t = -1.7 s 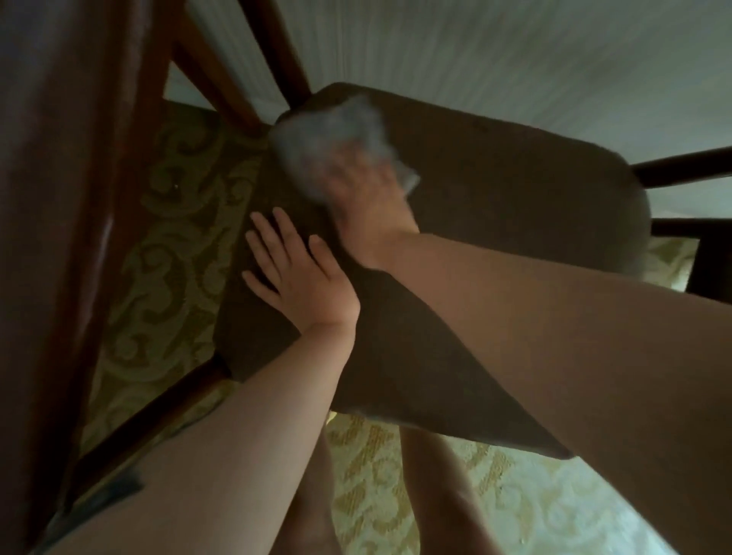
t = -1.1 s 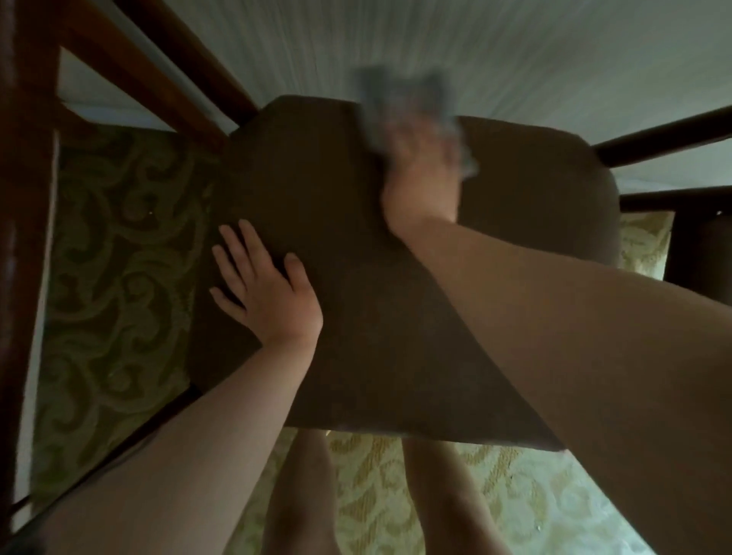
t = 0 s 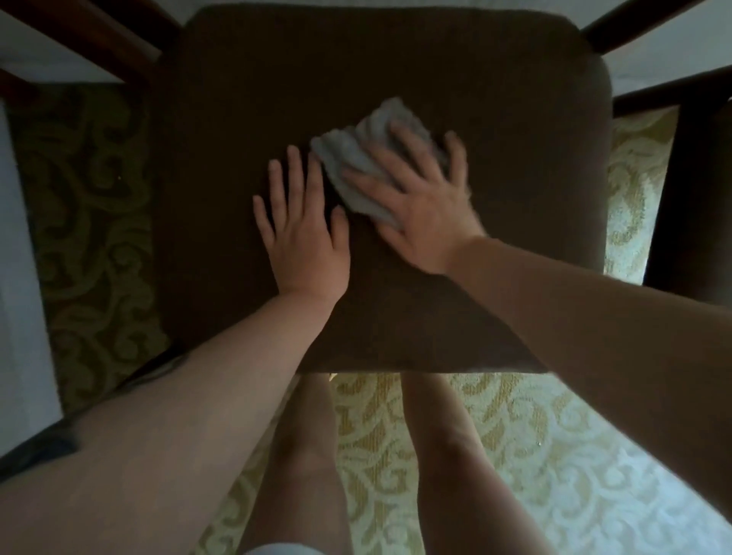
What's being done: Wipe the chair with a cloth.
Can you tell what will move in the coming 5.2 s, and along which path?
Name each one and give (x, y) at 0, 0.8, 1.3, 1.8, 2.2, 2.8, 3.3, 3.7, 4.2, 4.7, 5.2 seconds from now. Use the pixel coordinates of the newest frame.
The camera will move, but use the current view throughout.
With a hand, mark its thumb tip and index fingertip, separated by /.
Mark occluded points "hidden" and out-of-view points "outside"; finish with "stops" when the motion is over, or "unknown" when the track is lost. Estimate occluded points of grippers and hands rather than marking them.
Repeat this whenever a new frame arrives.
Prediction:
gray cleaning cloth: (374, 158) (249, 255) (197, 180) (205, 130) (284, 116) (207, 175) (282, 165) (362, 278) (485, 259) (580, 281) (510, 274)
left hand: (332, 205)/(307, 147) (183, 263)/(142, 237) (145, 294)/(133, 285) (109, 322)/(114, 322) (138, 297)/(127, 293) (184, 227)/(142, 217) (242, 139)/(203, 106) (331, 243)/(311, 192) (347, 270)/(323, 219) (308, 295)/(277, 256) (339, 302)/(309, 266)
right hand: (382, 218)/(356, 167) (281, 296)/(229, 267) (233, 208)/(183, 180) (211, 195)/(179, 144) (286, 184)/(267, 124) (244, 230)/(195, 192) (285, 248)/(241, 195) (362, 341)/(331, 294) (470, 305)/(468, 258) (527, 299)/(569, 272) (459, 310)/(485, 261)

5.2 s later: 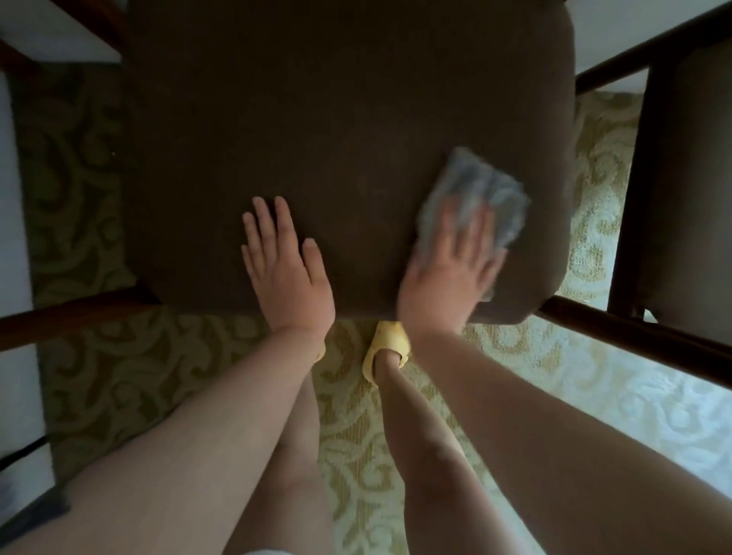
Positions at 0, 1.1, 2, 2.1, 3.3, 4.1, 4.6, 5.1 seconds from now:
gray cleaning cloth: (474, 209) (234, 130) (530, 234) (391, 200) outside outside hidden hidden
left hand: (301, 237)/(273, 199) (120, 228)/(102, 219) (346, 205)/(325, 154) (345, 208)/(332, 155) (282, 130)/(251, 67) outside unknown
right hand: (424, 250)/(449, 199) (246, 188)/(225, 144) (473, 241)/(519, 215) (376, 257)/(371, 208) (321, 45)/outside outside unknown

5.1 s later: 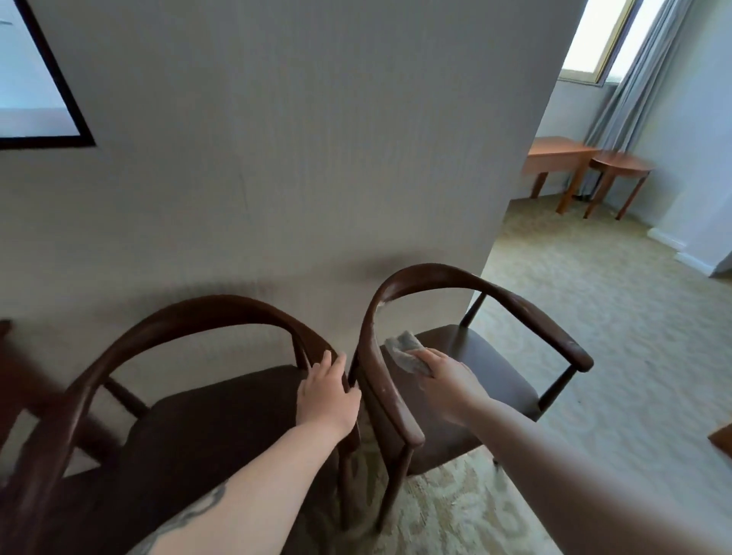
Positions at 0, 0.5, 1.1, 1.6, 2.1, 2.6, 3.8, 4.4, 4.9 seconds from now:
gray cleaning cloth: (407, 354) (420, 358) (429, 373) (426, 386) (421, 402) (400, 410) (379, 391) (370, 338) (363, 346)
left hand: (355, 380)/(343, 346) (346, 378)/(336, 350) (362, 401)/(349, 384) (385, 455)/(367, 441) (393, 439)/(375, 432) (385, 439)/(381, 442) (384, 431)/(392, 438) (371, 386)/(378, 400) (376, 384)/(371, 395)
right hand: (423, 374)/(402, 350) (432, 382)/(415, 359) (441, 389)/(425, 374) (446, 392)/(423, 381) (449, 423)/(416, 411) (431, 423)/(403, 418) (402, 406)/(374, 403) (392, 355)/(367, 340) (374, 362)/(353, 352)

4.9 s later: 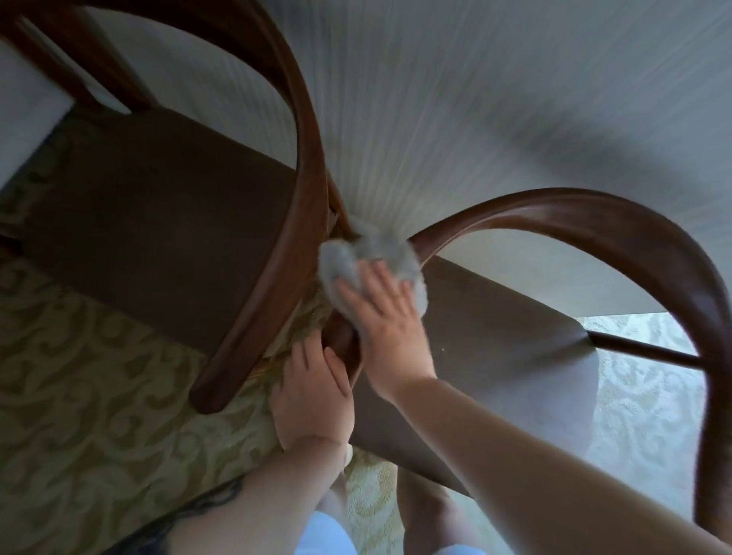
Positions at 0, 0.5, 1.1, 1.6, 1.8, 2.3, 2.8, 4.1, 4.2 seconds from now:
gray cleaning cloth: (372, 275) (405, 243) (501, 199) (458, 215) (477, 197) (488, 204) (465, 209) (321, 383) (319, 400)
left hand: (329, 351)/(325, 346) (372, 272)/(365, 275) (372, 267)/(363, 272) (373, 266)/(365, 274) (371, 266)/(363, 269) (376, 264)/(365, 267) (374, 267)/(364, 269) (276, 370)/(309, 375) (284, 368)/(321, 376)
right hand: (363, 315)/(346, 271) (402, 290)/(372, 245) (470, 212)/(467, 194) (419, 237)/(417, 218) (460, 226)/(445, 203) (467, 233)/(464, 203) (432, 239)/(424, 208) (298, 443)/(289, 397) (293, 472)/(283, 422)

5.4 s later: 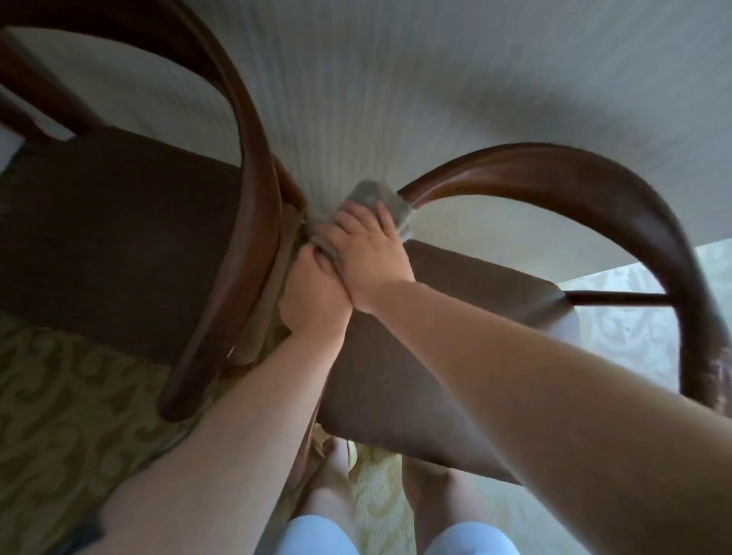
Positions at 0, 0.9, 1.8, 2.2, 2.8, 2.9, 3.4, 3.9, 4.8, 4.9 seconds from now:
gray cleaning cloth: (366, 209) (522, 146) (611, 162) (633, 171) (557, 141) (561, 141) (545, 139) (574, 147) (717, 290) (706, 279)
left hand: (313, 250)/(318, 252) (412, 170)/(396, 192) (491, 133)/(464, 169) (489, 135)/(462, 171) (492, 138)/(462, 169) (496, 135)/(466, 167) (490, 137)/(461, 168) (487, 138)/(463, 168) (519, 157)/(503, 172) (585, 159)/(576, 153)
right hand: (325, 238)/(318, 212) (450, 143)/(444, 148) (549, 123)/(547, 145) (609, 141)/(603, 161) (523, 119)/(520, 140) (553, 125)/(549, 144) (543, 123)/(535, 143) (569, 129)/(560, 155) (705, 271)/(705, 271) (693, 240)/(694, 241)

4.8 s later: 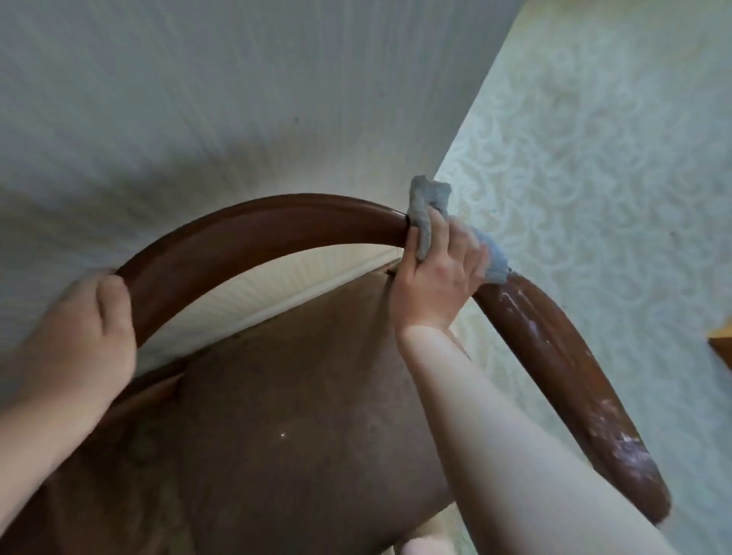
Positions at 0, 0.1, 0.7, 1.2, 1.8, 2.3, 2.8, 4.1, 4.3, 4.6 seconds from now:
gray cleaning cloth: (448, 229) (432, 226) (481, 251) (470, 242) (444, 243) (478, 258) (494, 269) (594, 411) (628, 458) (596, 398)
left hand: (130, 282)/(155, 289) (199, 229)/(204, 215) (378, 221)/(379, 197) (396, 207)/(377, 213) (398, 213)/(389, 194) (421, 226)/(400, 189) (524, 427)/(472, 413) (574, 482)/(535, 476) (617, 468)/(580, 461) (586, 511)/(563, 464)
right hand: (421, 226)/(431, 213) (387, 205)/(399, 195) (474, 247)/(481, 240) (469, 247)/(448, 234) (450, 275)/(418, 247) (485, 293)/(456, 268) (511, 301)/(483, 283) (632, 433)/(593, 442) (679, 483)/(636, 491) (633, 436)/(585, 428)

